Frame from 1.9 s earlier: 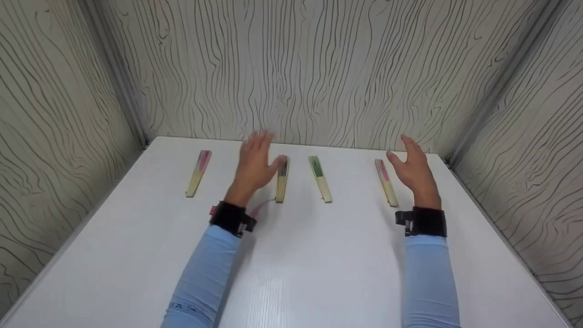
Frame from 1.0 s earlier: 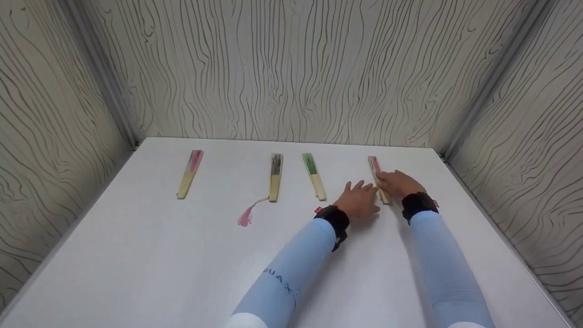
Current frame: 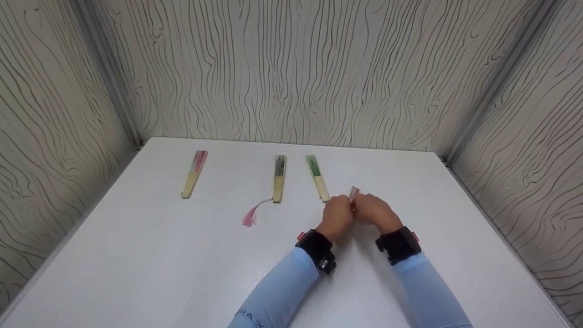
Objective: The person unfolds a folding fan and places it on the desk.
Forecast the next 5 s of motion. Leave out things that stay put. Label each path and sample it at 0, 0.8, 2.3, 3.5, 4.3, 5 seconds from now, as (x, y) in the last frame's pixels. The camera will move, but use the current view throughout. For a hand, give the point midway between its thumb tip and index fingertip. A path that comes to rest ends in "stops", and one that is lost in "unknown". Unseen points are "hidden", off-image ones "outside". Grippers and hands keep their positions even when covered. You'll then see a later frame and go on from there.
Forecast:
pink and white folding fan: (352, 202) (322, 156) (308, 148) (310, 149) (310, 148) (308, 142)
left hand: (359, 218) (330, 162) (316, 166) (314, 168) (314, 167) (308, 170)
right hand: (361, 219) (334, 158) (316, 163) (315, 165) (318, 167) (321, 165)

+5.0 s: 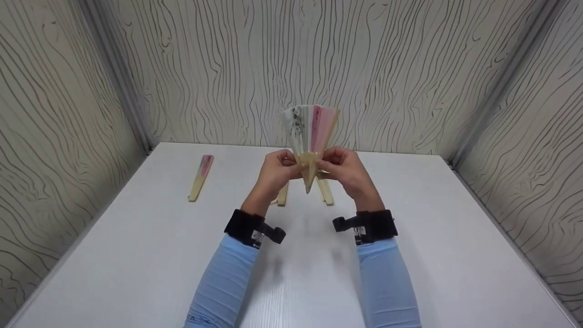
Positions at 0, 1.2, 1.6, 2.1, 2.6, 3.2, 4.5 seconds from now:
pink and white folding fan: (311, 146) (310, 139) (308, 137) (309, 132) (308, 128) (303, 124) (300, 123)
left hand: (311, 173) (307, 167) (305, 166) (302, 161) (298, 159) (290, 158) (300, 158)
right hand: (323, 168) (327, 157) (329, 155) (334, 153) (337, 154) (339, 156) (363, 154)

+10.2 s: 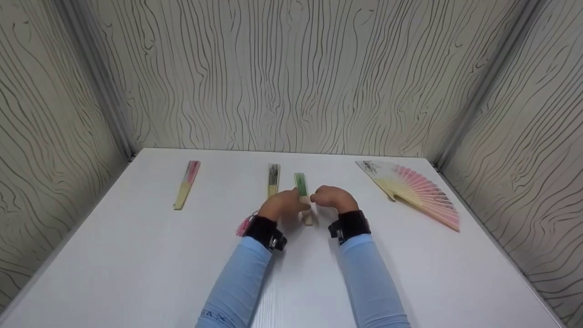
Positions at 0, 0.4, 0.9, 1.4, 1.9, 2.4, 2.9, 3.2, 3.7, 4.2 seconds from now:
green folding fan: (303, 199) (307, 191) (303, 198) (304, 173) (300, 157) (295, 153) (293, 154) (293, 152) stops
left hand: (311, 207) (314, 209) (314, 208) (310, 178) (309, 167) (303, 171) (298, 171) (296, 171) (296, 170) (293, 167)
right hand: (320, 205) (315, 211) (314, 207) (313, 182) (308, 169) (304, 169) (300, 170) (303, 172) (306, 169) (310, 164)

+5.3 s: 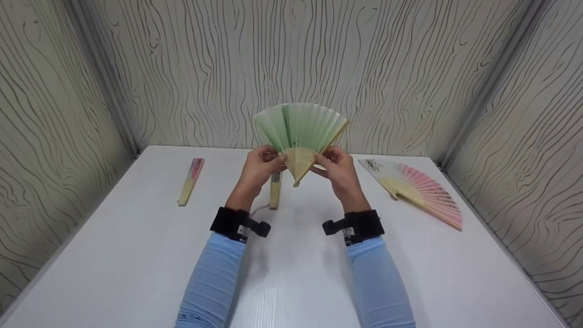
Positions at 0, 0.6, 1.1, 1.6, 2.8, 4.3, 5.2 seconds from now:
green folding fan: (299, 140) (298, 135) (299, 126) (298, 121) (293, 131) (343, 184) (348, 186)
left hand: (293, 161) (288, 157) (285, 153) (282, 152) (276, 157) (321, 189) (321, 185)
right hand: (322, 159) (327, 157) (335, 155) (339, 154) (360, 181) (391, 233) (395, 234)

